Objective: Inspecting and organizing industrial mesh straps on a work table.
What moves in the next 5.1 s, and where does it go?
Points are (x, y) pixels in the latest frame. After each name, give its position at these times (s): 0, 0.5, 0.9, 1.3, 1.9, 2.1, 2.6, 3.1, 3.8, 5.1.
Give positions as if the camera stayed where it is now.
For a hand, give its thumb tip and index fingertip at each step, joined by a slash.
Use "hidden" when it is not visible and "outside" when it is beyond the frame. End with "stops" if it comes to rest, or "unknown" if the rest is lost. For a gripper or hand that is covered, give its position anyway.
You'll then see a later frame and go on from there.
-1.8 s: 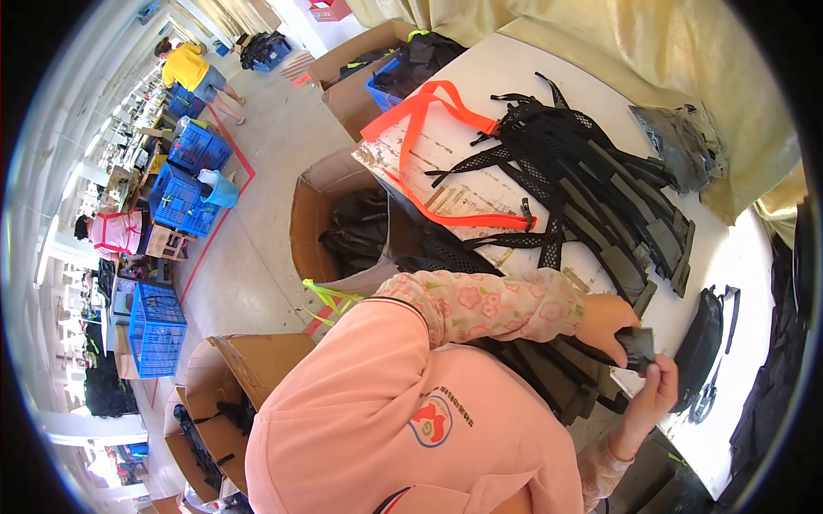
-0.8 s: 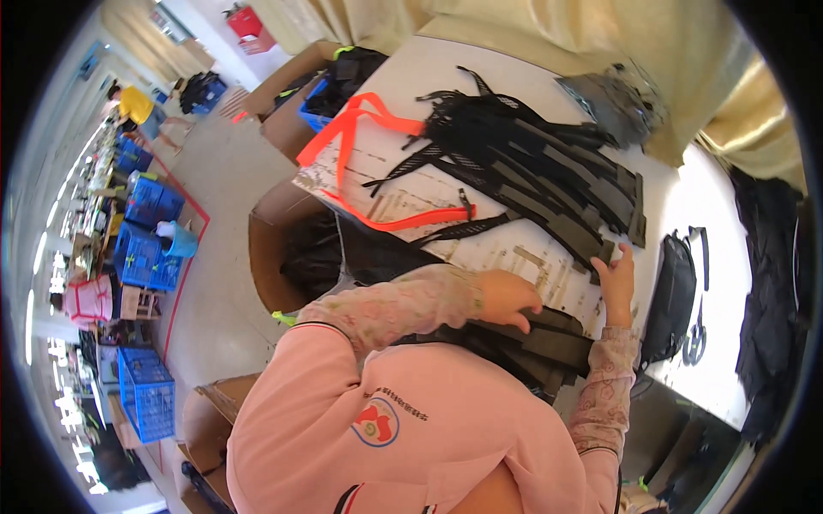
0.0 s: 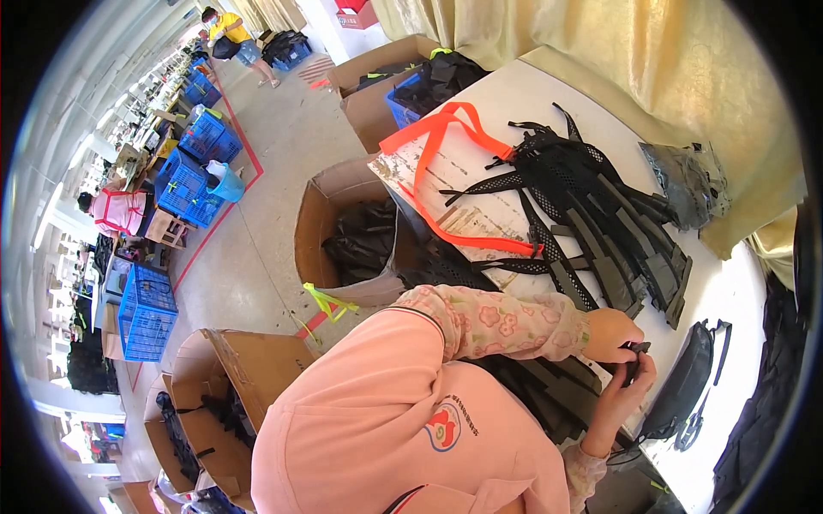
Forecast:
black and olive mesh strap: (628, 360) (613, 371) (616, 379) (619, 377) (626, 379) (610, 358) (638, 377) (550, 378) stops
black and olive mesh strap: hidden hidden hidden hidden hidden hidden hidden (606, 278) (626, 355) (596, 368)
left hand: (627, 359)/(625, 346) (613, 374)/(613, 354) (615, 378)/(617, 365) (625, 371)/(634, 365) (627, 381)/(632, 371) (623, 369)/(620, 357) (582, 329)/(585, 310) (522, 353)/(541, 330) (622, 353)/(635, 343) (600, 373)/(606, 362)
right hand: (628, 364)/(646, 354) (630, 363)/(630, 356) (643, 368)/(637, 381) (633, 385)/(626, 365) (650, 393)/(653, 389) (638, 384)/(656, 367) (687, 455)/(690, 448) (637, 353)/(646, 349) (642, 362)/(649, 356) (617, 366)/(609, 375)

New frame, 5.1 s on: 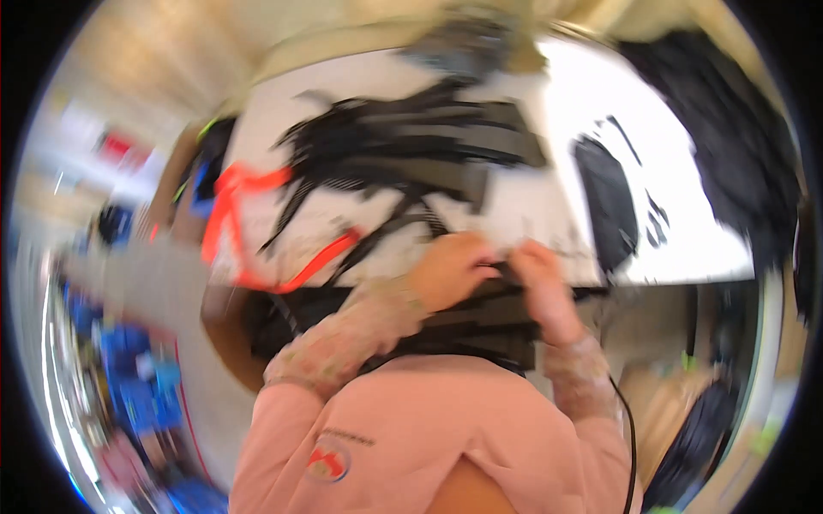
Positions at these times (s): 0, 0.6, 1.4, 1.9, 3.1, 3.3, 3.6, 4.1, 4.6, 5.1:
bright orange webbing strap: (229, 203) (229, 203) (229, 203) (229, 203) (229, 203) (229, 203) (222, 214) (199, 214) (129, 120) (226, 76)
black and olive mesh strap: (499, 272) (444, 249) (461, 254) (485, 274) (454, 295) stops
left hand: (499, 279)/(494, 265) (450, 236)/(462, 233) (484, 264)/(475, 255) (442, 288)/(450, 265) (358, 264)/(350, 259) (302, 235)/(292, 231) (242, 254)/(220, 255) (164, 204)/(161, 202) unknown
right hand: (512, 257)/(512, 270) (486, 282)/(472, 271) (508, 278)/(522, 263) (572, 314)/(574, 313) (570, 313)/(570, 312) (562, 310)/(563, 308) (557, 301)/(558, 300) (539, 323)/(544, 320) (517, 389)/(512, 386) (661, 346)/(676, 320)

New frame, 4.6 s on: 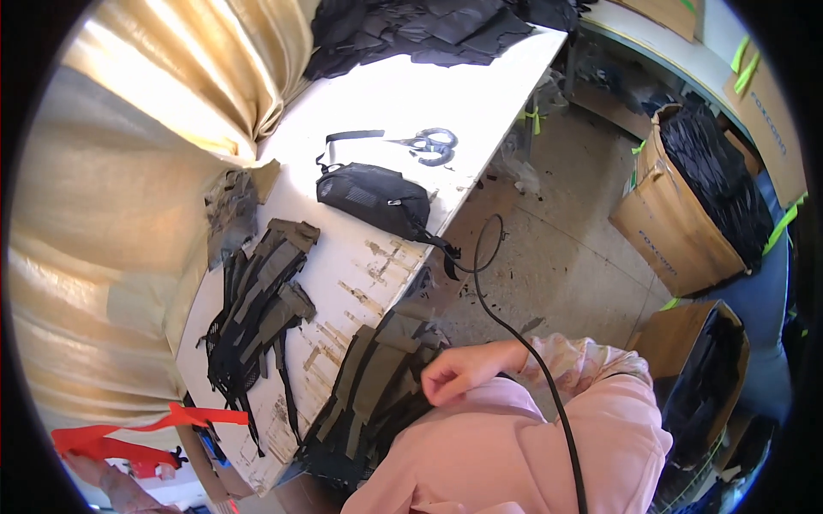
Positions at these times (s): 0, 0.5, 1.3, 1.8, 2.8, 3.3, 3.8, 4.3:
bright orange webbing strap: (122, 437) (134, 386) (242, 199) (461, 54) stops
black and olive mesh strap: (283, 315) (283, 315) (283, 315) (283, 315) (289, 307) (304, 338) (324, 354) (330, 369)
right hand: (437, 399)/(438, 399) (483, 233)/(477, 194) (238, 178)/(231, 156) (467, 73)/(473, 66) (415, 372)/(398, 369) (318, 353)/(307, 328) (343, 335)/(330, 316) (342, 345)/(342, 337)

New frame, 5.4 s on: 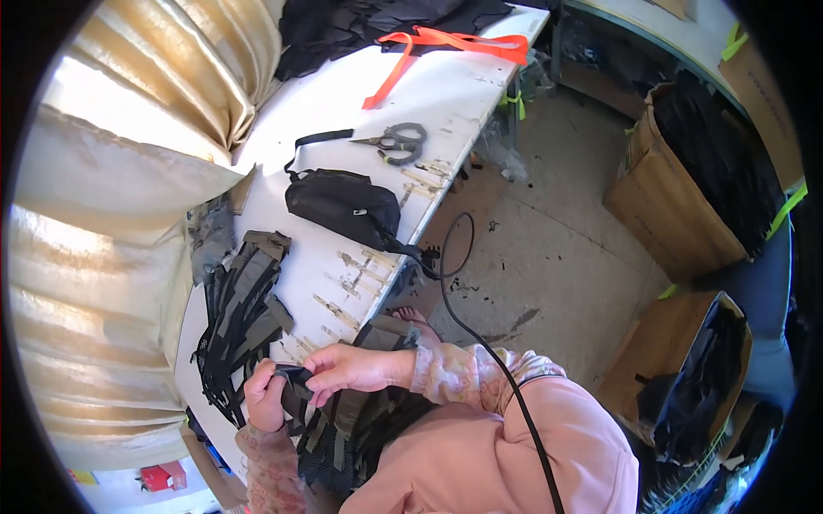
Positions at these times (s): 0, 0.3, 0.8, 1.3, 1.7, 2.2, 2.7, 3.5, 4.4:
black and olive mesh strap: (294, 385) (299, 379) (295, 387) (307, 368) (316, 369) (323, 390) (352, 395) stops
black and olive mesh strap: hidden hidden hidden (250, 340) (250, 340) (250, 340) (251, 337) (296, 367) (316, 385)
left hand: (282, 378)/(288, 374) (303, 388)/(304, 376) (286, 369)/(296, 370) (294, 365)/(309, 366) (301, 365)/(313, 363) (324, 441)/(324, 431) (276, 346)/(269, 334) (312, 373)/(303, 358) (331, 373)/(318, 375)
right hand: (313, 386)/(307, 385) (310, 365)/(308, 359) (319, 337)/(318, 336) (311, 356)/(307, 351) (314, 352)/(310, 343) (325, 350)/(330, 350) (372, 368)/(381, 350) (323, 358)/(307, 343) (324, 352)/(329, 347)

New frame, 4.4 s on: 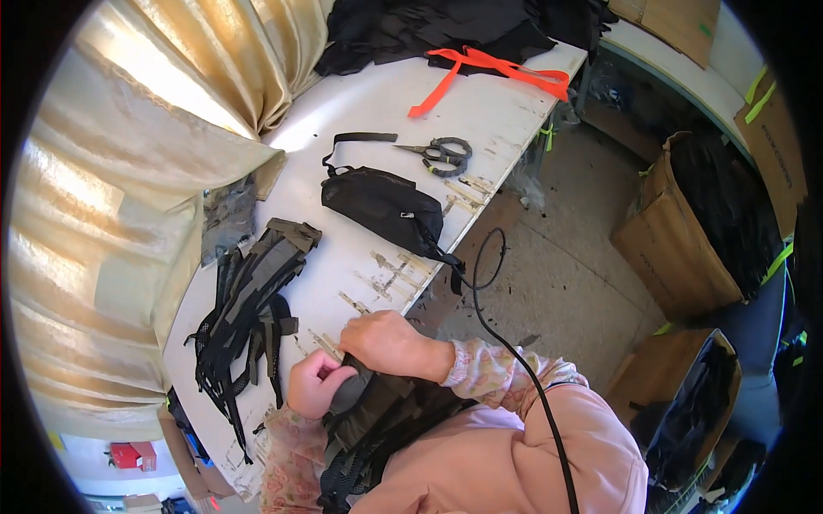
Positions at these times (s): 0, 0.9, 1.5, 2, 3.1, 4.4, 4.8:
black and olive mesh strap: (347, 383) (320, 383) (312, 376) (324, 405) (324, 405) hidden hidden
black and olive mesh strap: hidden hidden hidden (273, 349) (328, 360) (358, 377) (359, 373)
left hand: (354, 373)/(340, 374) (310, 368)/(314, 361) (337, 357)/(340, 353) (319, 454)/(308, 446) (313, 451)/(303, 430) (366, 370)/(352, 371) (359, 379)/(346, 378)
right hand: (351, 351)/(356, 346) (348, 383)/(339, 381) (347, 352)/(344, 340) (422, 368)/(436, 354) (340, 302)/(337, 302) (362, 355)/(358, 350) (360, 337)/(373, 344)

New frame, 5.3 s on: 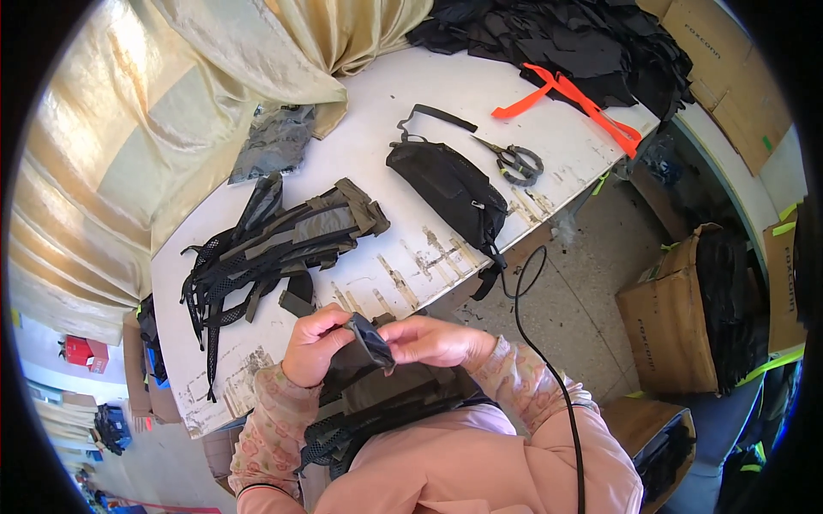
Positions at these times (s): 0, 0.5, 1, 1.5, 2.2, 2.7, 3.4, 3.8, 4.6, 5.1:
black and olive mesh strap: (363, 347) (364, 343) (352, 330) (355, 344) (351, 361) (360, 390) stops
black and olive mesh strap: (298, 293) (298, 293) (298, 293) (298, 293) (297, 277) (334, 299) (369, 332) (377, 338) (360, 329) (356, 327)
left hand: (354, 337)/(359, 330) (366, 345)/(372, 329) (363, 322)/(369, 323) (356, 343)/(351, 337) (316, 296)/(301, 294) (362, 339)/(369, 341) (376, 322)/(365, 322) (387, 347)/(372, 345) (359, 317)/(367, 309) (367, 325)/(368, 311)
right hand: (390, 351)/(376, 352) (387, 328)/(388, 319) (387, 310)/(384, 293) (408, 313)/(403, 300) (382, 325)/(382, 313) (394, 308)/(390, 295) (397, 315)/(382, 295) (390, 307)/(393, 306) (400, 335)/(384, 330) (409, 287)/(410, 280)

